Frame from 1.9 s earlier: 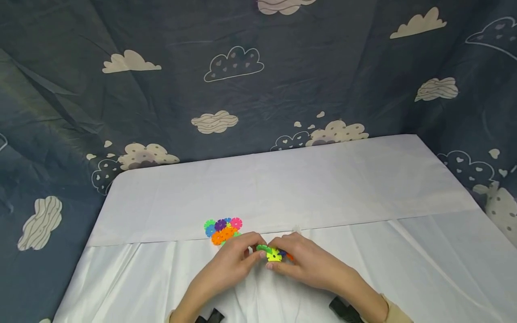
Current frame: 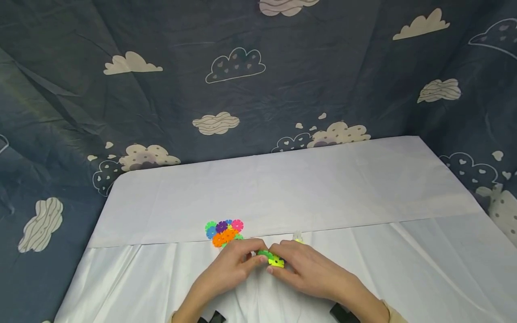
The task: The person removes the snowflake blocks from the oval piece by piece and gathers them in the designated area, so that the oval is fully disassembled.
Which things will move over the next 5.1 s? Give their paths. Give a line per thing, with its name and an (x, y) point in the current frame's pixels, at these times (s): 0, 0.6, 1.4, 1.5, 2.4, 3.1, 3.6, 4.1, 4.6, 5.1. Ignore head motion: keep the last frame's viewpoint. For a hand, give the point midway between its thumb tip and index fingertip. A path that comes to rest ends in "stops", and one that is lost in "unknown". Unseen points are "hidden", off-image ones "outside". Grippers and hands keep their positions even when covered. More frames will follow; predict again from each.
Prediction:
green snowflake block: (265, 254) (265, 252) (266, 251) (266, 251) (265, 252) (266, 255) (247, 237) (242, 246) stops
yellow snowflake block: (276, 261) (276, 260) (277, 259) (277, 259) (277, 259) (279, 262) (281, 253) (279, 251) (276, 255) (266, 253)
left hand: (275, 260) (274, 258) (277, 257) (277, 257) (276, 257) (276, 260) (255, 240) (247, 233) (283, 259) (278, 257)
right hand: (278, 267) (278, 265) (277, 265) (277, 265) (277, 264) (280, 267) (279, 257) (280, 252) (278, 261) (279, 260)

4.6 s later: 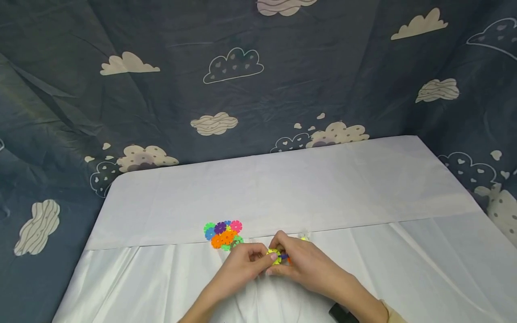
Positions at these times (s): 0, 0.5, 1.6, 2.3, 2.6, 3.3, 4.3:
yellow snowflake block: (275, 257) (265, 255) (238, 239) (238, 241) stops
dark blue snowflake block: (284, 257) (276, 256) (275, 243) (268, 250) (267, 258) (264, 255) (246, 241)
yellow snowflake block: (305, 239) hidden hidden hidden (294, 259) stops
left hand: (282, 260) (277, 258) (243, 239) (273, 250) (277, 261) (275, 260) (255, 242)
right hand: (277, 262) (278, 262) (281, 247) (280, 253) (276, 258) (277, 266) (278, 260)

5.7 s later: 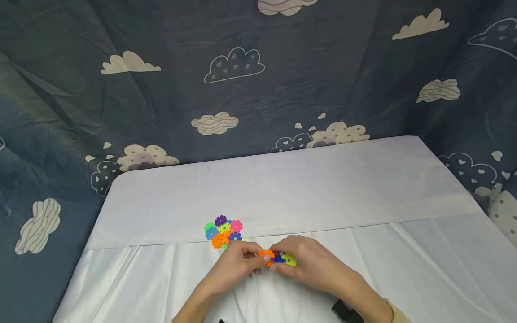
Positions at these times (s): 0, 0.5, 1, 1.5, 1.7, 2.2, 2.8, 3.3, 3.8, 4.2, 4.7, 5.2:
orange snowflake block: (267, 257) (264, 255) (251, 243) (233, 238) stops
dark blue snowflake block: (278, 257) (276, 257) (277, 246) (272, 242) (270, 244) (264, 256) (262, 253) (263, 258) (230, 239) (218, 253) stops
yellow snowflake block: (288, 260) (289, 263) (289, 253) (281, 248) (278, 251) (275, 260) (274, 259) (279, 261) (279, 254) (279, 251) (275, 256) (268, 257)
white snowflake block: hidden hidden hidden hidden hidden hidden (285, 256) (287, 252) (288, 249) (290, 246) (285, 250) (279, 253)
left hand: (276, 262) (272, 259) (258, 244) (236, 228) (248, 230) (275, 258) (275, 259) (274, 261) (238, 236) (235, 233) (282, 259) (278, 260)
right hand: (277, 260) (278, 260) (280, 247) (282, 243) (281, 246) (279, 255) (274, 265) (276, 266) (276, 256) (280, 254) (276, 261) (274, 257)

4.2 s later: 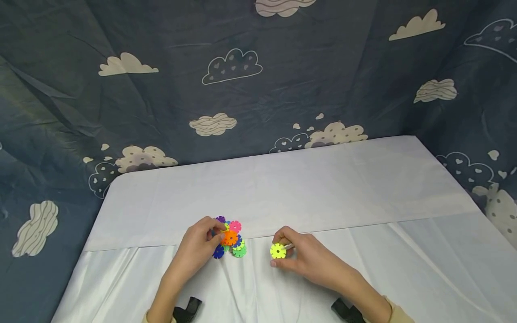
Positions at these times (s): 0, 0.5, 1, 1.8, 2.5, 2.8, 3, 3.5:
yellow snowflake block: (278, 251) (273, 257) (266, 258) (262, 255) (231, 235) stops
white snowflake block: (288, 247) (284, 251) (278, 254) (275, 254) (276, 252) (281, 244) (284, 239) hidden
left hand: (234, 234) (281, 259) (277, 260) (272, 258) (238, 234) (226, 227) stops
right hand: (279, 255) (275, 262) (273, 258) (278, 262) (281, 258) (281, 249) (282, 242) (268, 227)

